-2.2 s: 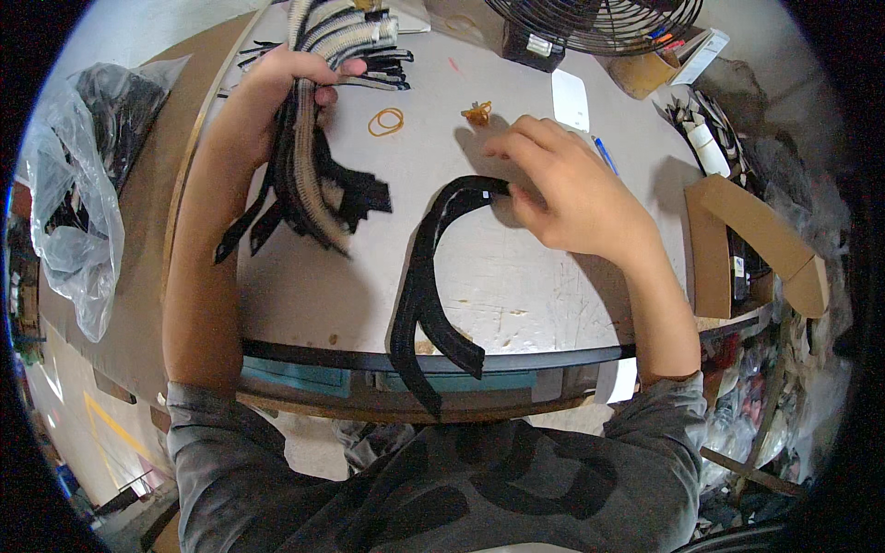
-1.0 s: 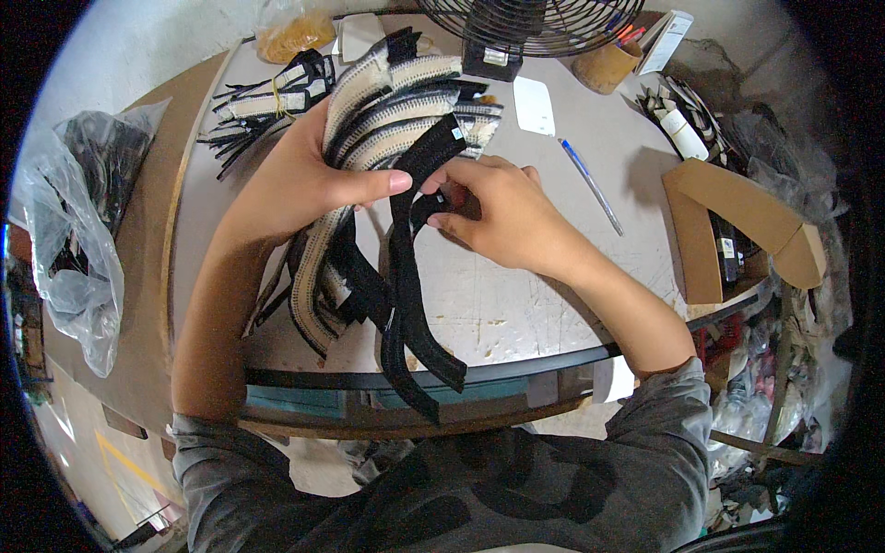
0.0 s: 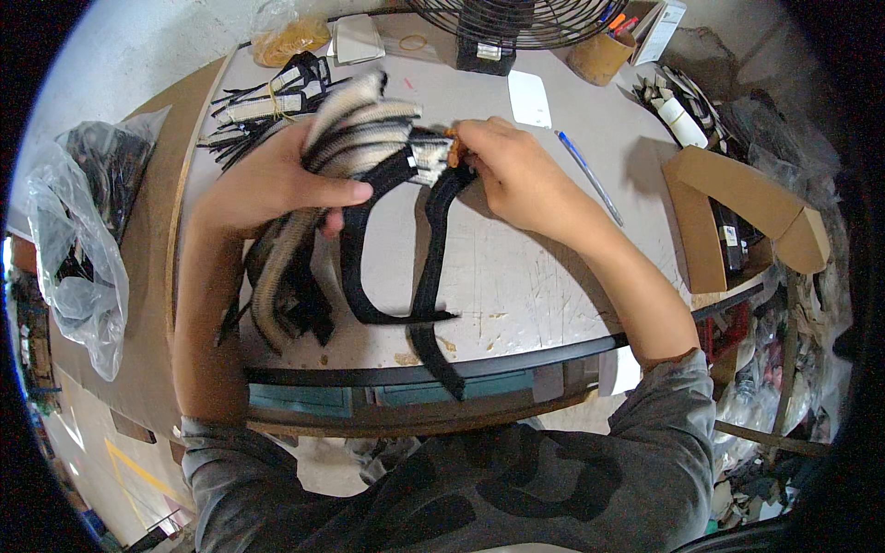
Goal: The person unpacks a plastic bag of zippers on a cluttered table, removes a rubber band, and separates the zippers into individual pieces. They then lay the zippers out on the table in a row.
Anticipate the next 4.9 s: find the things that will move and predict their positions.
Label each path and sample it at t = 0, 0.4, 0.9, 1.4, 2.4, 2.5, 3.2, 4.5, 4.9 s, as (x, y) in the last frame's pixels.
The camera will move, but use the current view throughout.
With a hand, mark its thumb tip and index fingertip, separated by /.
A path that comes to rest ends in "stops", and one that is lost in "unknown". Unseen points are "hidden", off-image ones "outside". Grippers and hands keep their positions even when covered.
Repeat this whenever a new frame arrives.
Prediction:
bundle of black and beige curved strips: (318, 187) (333, 201) (324, 197) (282, 153) (317, 166) (317, 166) (330, 163) (310, 191) (338, 179)
curved black fabric strip: (351, 256) (361, 262) (368, 282) (374, 272) (374, 280) stops
left hand: (370, 190)/(368, 151) (381, 190)/(365, 150) (380, 176)/(365, 145) (310, 106)/(314, 104) (355, 195)/(367, 126) (356, 198)/(369, 128) (384, 197)/(398, 114) (344, 132)/(376, 84) (342, 117)/(383, 104)
right hand: (468, 165)/(460, 150) (435, 310)/(440, 275) (430, 344)/(419, 284) (439, 324)/(396, 273) (454, 182)/(481, 85) (457, 183)/(481, 84) (432, 215)/(493, 125) (411, 295)/(381, 279) (450, 147)/(454, 102)

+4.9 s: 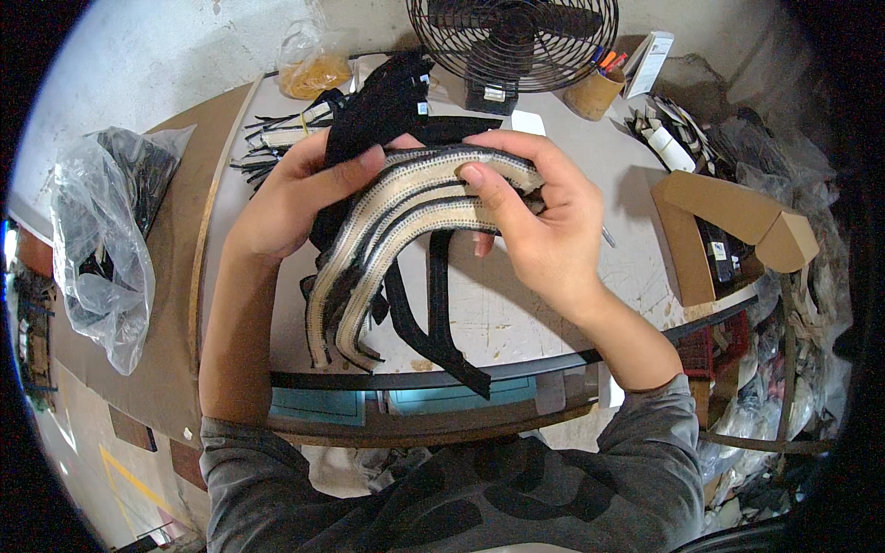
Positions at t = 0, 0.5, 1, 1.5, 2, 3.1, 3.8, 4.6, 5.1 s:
bundle of black and beige curved strips: (373, 200) (321, 196) (296, 191) (301, 151) (314, 131) (356, 128) (321, 221) (358, 221) (291, 159)
left hand: (379, 149)/(410, 140) (341, 114)/(374, 113) (243, 177)/(358, 128) (278, 98)/(325, 86) (315, 77)/(318, 80) (260, 88)/(283, 69) (312, 113)/(364, 120) (398, 256)/(407, 209) (296, 107)/(318, 110)
right hand: (466, 177)/(469, 140) (401, 109)/(378, 81) (346, 107)/(326, 82) outside (305, 144)/(313, 96) (410, 48)/(397, 79) (420, 227)/(362, 211) (410, 239)/(401, 199) (462, 102)/(450, 14)

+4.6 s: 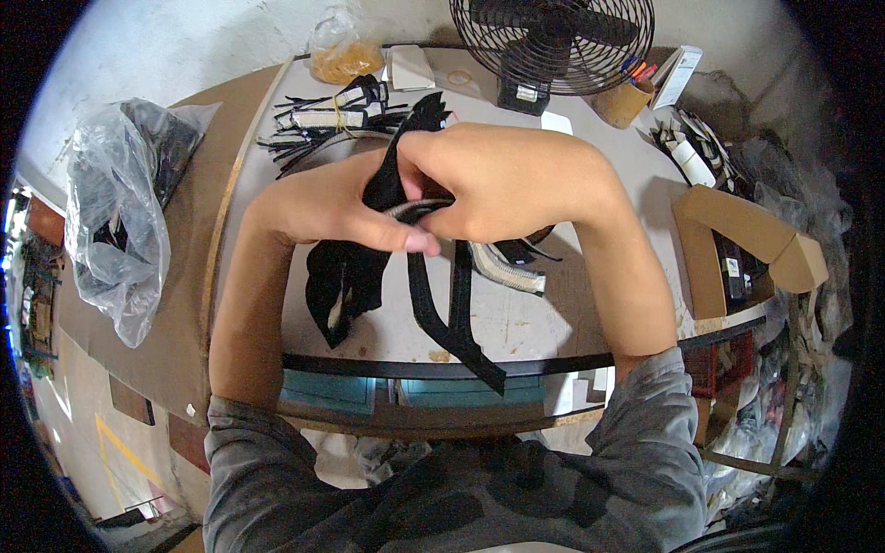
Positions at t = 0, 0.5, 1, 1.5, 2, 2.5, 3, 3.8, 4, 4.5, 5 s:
bundle of black and beige curved strips: (387, 207) (326, 140) (334, 135) (338, 127) (335, 140) (309, 147) (329, 160) stops
curved black fabric strip: hidden hidden hidden (395, 42) (415, 114) (531, 276) (536, 287) (539, 274) (540, 269) (539, 258) (542, 269)
left hand: (427, 245)/(436, 200) (332, 89)/(353, 94) (338, 97)/(388, 87) (343, 67)/(383, 83) (330, 67)/(365, 64) (297, 60)/(337, 30) (319, 73)/(370, 43) (326, 68)/(363, 53) (330, 67)/(356, 64) (330, 70)/(334, 89) (331, 71)/(334, 86)
right hand: (438, 230)/(431, 190) (505, 98)/(498, 11) (464, 66)/(458, 32) (422, 30)/(416, 26) (413, 107)/(390, 64) (526, 214)/(528, 199) (540, 240)/(554, 222) (526, 266)/(543, 265) (530, 264)/(549, 247) (556, 270)/(516, 206) (548, 261)/(535, 195)

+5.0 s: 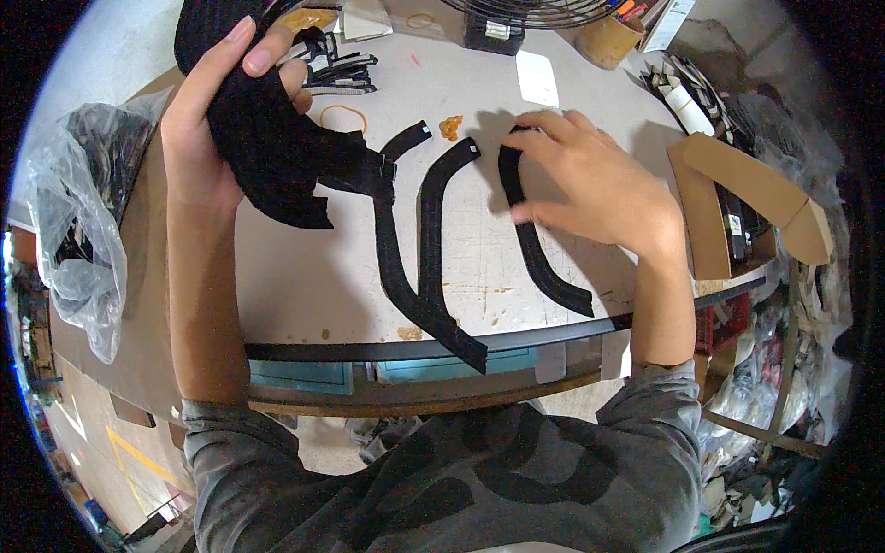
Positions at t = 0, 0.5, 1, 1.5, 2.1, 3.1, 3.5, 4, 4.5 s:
bundle of black and beige curved strips: (257, 129) (255, 128) (255, 126) (253, 127) (293, 95) (319, 114) (288, 94) (276, 81) (266, 83)
curved black fabric strip: (430, 249) (428, 244) (451, 239) (444, 226) stops
curved black fabric strip: hidden hidden hidden hidden hidden (500, 82) (617, 87) (600, 191) (553, 131)
left hand: (246, 25)/(251, 41) (243, 24)/outside (242, 27)/outside (243, 24)/outside (312, 125)/(345, 113) (357, 159)/(361, 142) (338, 99)/(333, 86) (310, 66)/(317, 62) (309, 69)/(317, 57)
right hand: (532, 217)/(513, 142) (458, 311)/(431, 280) (453, 318)/(435, 255) (438, 290)/(432, 232) (523, 89)/(487, 62) (575, 90)/(581, 55) (765, 100)/(752, 75) (579, 101)/(574, 107) (573, 113)/(576, 116)

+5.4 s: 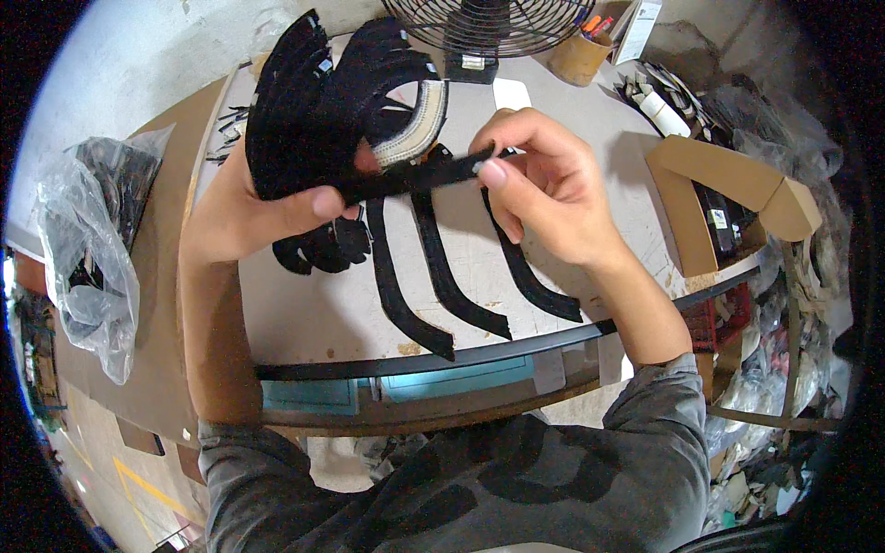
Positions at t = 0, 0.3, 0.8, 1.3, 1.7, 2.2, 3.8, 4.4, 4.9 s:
bundle of black and beige curved strips: (311, 152) (242, 128) (170, 149) (177, 157) (217, 166) (227, 160) (191, 133) (201, 125) (203, 118)
curved black fabric strip: (366, 188) (389, 300) (293, 263) (325, 277) stops
curved black fabric strip: hidden hidden hidden hidden (273, 112) (243, 151) (605, 152) (673, 183) (623, 198)
left hand: (345, 201)/(354, 150) (277, 94)/(284, 78) (129, 103)/(140, 82) (143, 97)/(158, 73) (220, 115)/(261, 95) (240, 133)/(287, 116) (193, 94)/(221, 83) (198, 88)/(222, 79) (200, 88)/(224, 77)
right hand: (483, 169)/(475, 156) (496, 265)/(490, 251) (354, 160)/(361, 162) (380, 140)/(391, 131) (405, 123)/(415, 32) (427, 98)/(417, 73) (649, 17)/(629, 45) (615, 73)/(607, 85) (588, 126)/(593, 143)

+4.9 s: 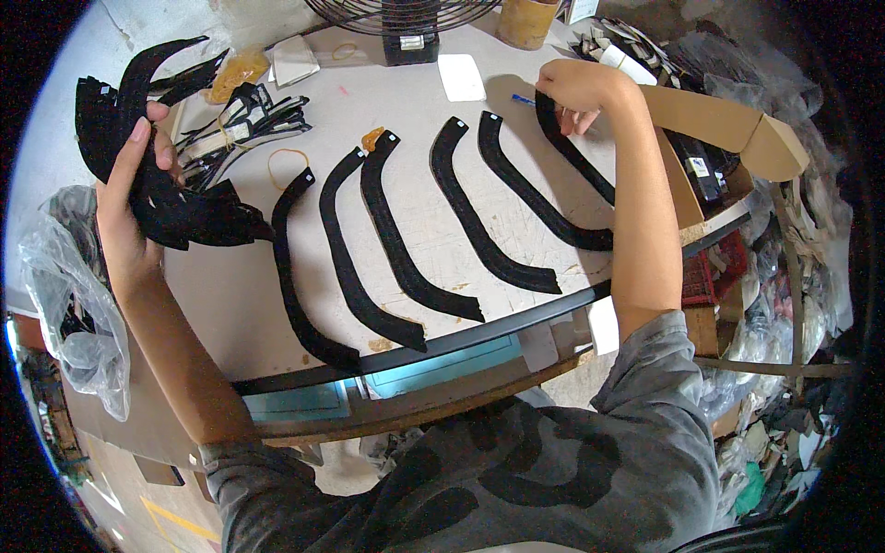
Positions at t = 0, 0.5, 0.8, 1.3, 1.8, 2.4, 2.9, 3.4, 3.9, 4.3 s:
bundle of black and beige curved strips: (147, 155) (148, 163) (164, 170) (177, 168) (190, 162) (194, 162) (194, 161) (195, 163) (191, 167) (195, 155)
curved black fabric strip: (570, 152) (623, 201) stops
left hand: (138, 128)/(160, 112) (135, 127)/(169, 115) (135, 159)/(193, 148) (161, 195)/(216, 186) (175, 199)/(222, 188) (181, 195)/(223, 182) (185, 193)/(224, 177) (190, 196)/(226, 177) (184, 183)/(217, 170) (174, 141)/(207, 147)
right hand: (541, 88)/(550, 105) (527, 84)/(525, 83) (418, 73)/(407, 75) (366, 64)/(338, 65) (394, 36)/(351, 48) (406, 23)/(359, 37) (404, 24)/(361, 40) (365, 67)/(368, 24) (382, 58)/(373, 29) (406, 49)/(396, 26)

